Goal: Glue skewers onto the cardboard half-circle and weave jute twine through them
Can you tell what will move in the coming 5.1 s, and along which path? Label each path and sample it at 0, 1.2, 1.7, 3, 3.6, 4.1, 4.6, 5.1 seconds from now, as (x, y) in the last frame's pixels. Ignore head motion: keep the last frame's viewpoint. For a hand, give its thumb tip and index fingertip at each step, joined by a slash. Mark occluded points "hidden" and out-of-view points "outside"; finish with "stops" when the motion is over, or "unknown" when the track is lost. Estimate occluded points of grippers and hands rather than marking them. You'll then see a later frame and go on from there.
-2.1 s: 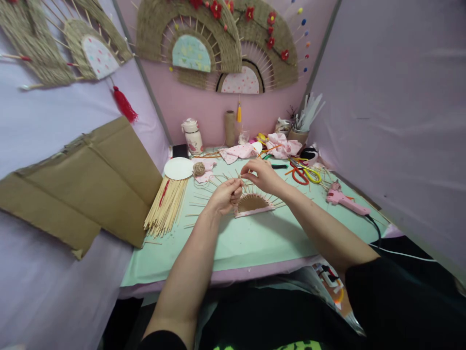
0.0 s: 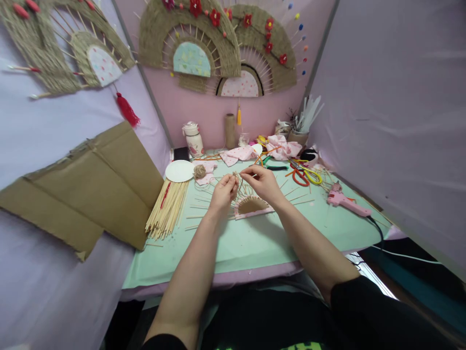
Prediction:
strand of jute twine: (239, 176) (236, 176) (222, 188) (234, 179) (234, 178) (222, 181) (221, 187) (223, 187)
left hand: (237, 174)/(237, 183) (237, 174)/(237, 185) (205, 169)/(209, 175) (233, 177)/(230, 183) (234, 177)/(233, 185) (214, 174)/(216, 180) (212, 176)/(215, 180) (212, 178)/(215, 179)
right hand: (241, 174)/(240, 177) (238, 176)/(237, 176) (229, 196)/(229, 196) (238, 175)/(239, 179) (236, 177)/(236, 180) (231, 185)/(230, 181) (224, 195)/(222, 191) (226, 194)/(223, 189)

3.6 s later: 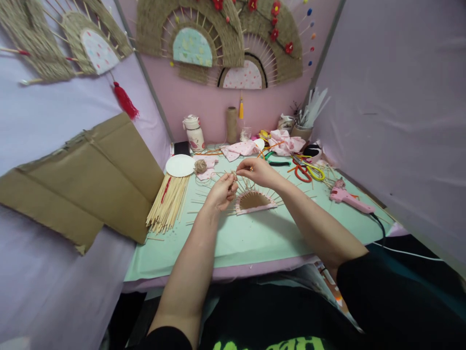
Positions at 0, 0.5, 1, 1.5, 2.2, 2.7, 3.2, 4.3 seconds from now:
strand of jute twine: (235, 173) (223, 175) (222, 182) (224, 182) (226, 184) (230, 186) (230, 184) (232, 170)
left hand: (236, 172)/(234, 180) (215, 169)/(218, 174) (213, 171)/(216, 174) (213, 173)/(216, 173) (213, 172)/(216, 175) (213, 170)/(216, 174) (215, 167)/(219, 172) (228, 168)/(230, 175)
right hand: (238, 172)/(238, 175) (233, 180)/(232, 175) (226, 190)/(223, 186) (228, 189)/(224, 184) (227, 190)/(226, 191) (233, 189)/(232, 190) (232, 188)/(233, 190) (241, 174)/(237, 168)

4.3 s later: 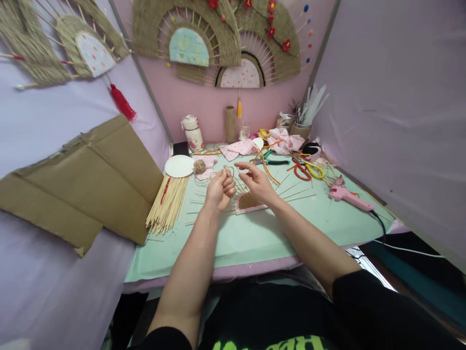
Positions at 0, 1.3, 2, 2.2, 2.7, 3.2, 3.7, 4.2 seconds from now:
strand of jute twine: (230, 170) (235, 169) (237, 169) (239, 169) (239, 169) (238, 169) (220, 184) (216, 178)
left hand: (226, 167)/(228, 175) (235, 169)/(237, 180) (241, 170)/(239, 182) (242, 171)/(242, 182) (239, 170)/(238, 181) (239, 169)/(239, 181) (195, 161)/(204, 169) (197, 161)/(203, 170)
right hand: (239, 174)/(235, 168) (237, 169)/(236, 170) (238, 170)/(240, 168) (241, 170)/(240, 170) (241, 169)/(241, 173) (242, 169)/(241, 172) (225, 188)/(225, 191) (238, 181)/(237, 183)

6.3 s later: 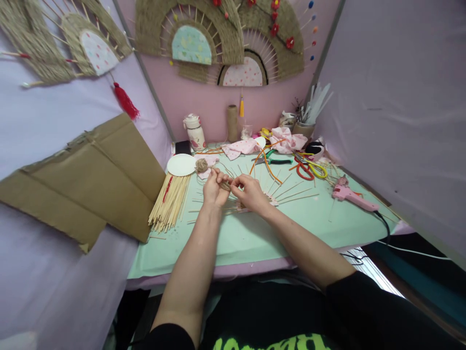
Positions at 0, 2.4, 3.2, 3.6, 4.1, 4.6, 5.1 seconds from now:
strand of jute twine: (228, 182) (213, 169) (226, 180) (228, 182) (238, 170) (242, 171) (237, 169)
left hand: (213, 167)/(218, 172) (208, 166)/(212, 170) (212, 168)/(215, 171) (211, 168)/(214, 171) (238, 166)/(236, 177) unknown

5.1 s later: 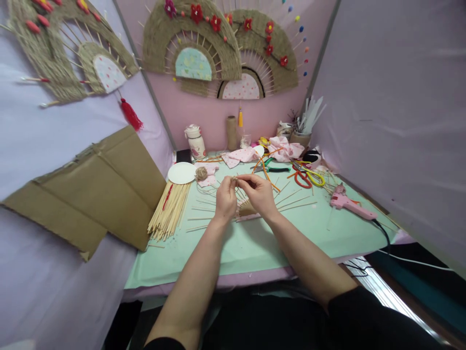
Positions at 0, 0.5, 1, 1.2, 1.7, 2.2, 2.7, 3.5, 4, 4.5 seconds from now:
strand of jute twine: (235, 178) (232, 177) (225, 176) (214, 184) (211, 192) (218, 187) (222, 184) (220, 193) (221, 195) (226, 193)
left hand: (236, 180)/(238, 185) (235, 179)/(237, 184) (223, 173)/(227, 182) (200, 168)/(207, 178) (185, 171)/(191, 177) (202, 177)/(207, 181) (214, 184)/(215, 185) (211, 182)/(214, 184) (211, 181)/(214, 184) (213, 177)/(215, 180)
right hand: (239, 180)/(235, 179) (236, 177)/(232, 179) (237, 176)/(232, 174) (226, 189)/(219, 184) (213, 189)/(215, 202) (219, 188)/(219, 186) (224, 185)/(225, 187) (224, 196)/(222, 198) (226, 199)/(219, 197) (230, 196)/(227, 196)

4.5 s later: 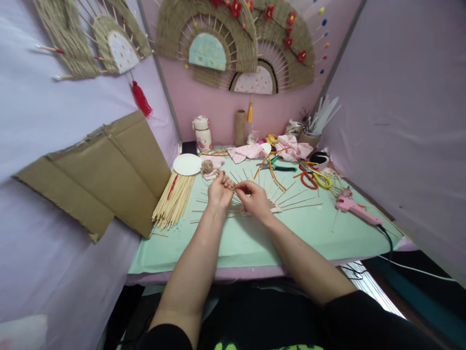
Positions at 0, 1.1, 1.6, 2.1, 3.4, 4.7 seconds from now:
ball of jute twine: (207, 166) (207, 166) (207, 166) (207, 166) (198, 160) (205, 158)
strand of jute twine: (233, 187) (231, 185) (233, 189) (229, 171) (222, 162) (237, 169)
right hand: (238, 189)/(235, 190) (236, 190)/(235, 190) (237, 190)/(237, 190) (230, 175)/(223, 176) (231, 164)/(227, 163) (241, 169)/(242, 170)

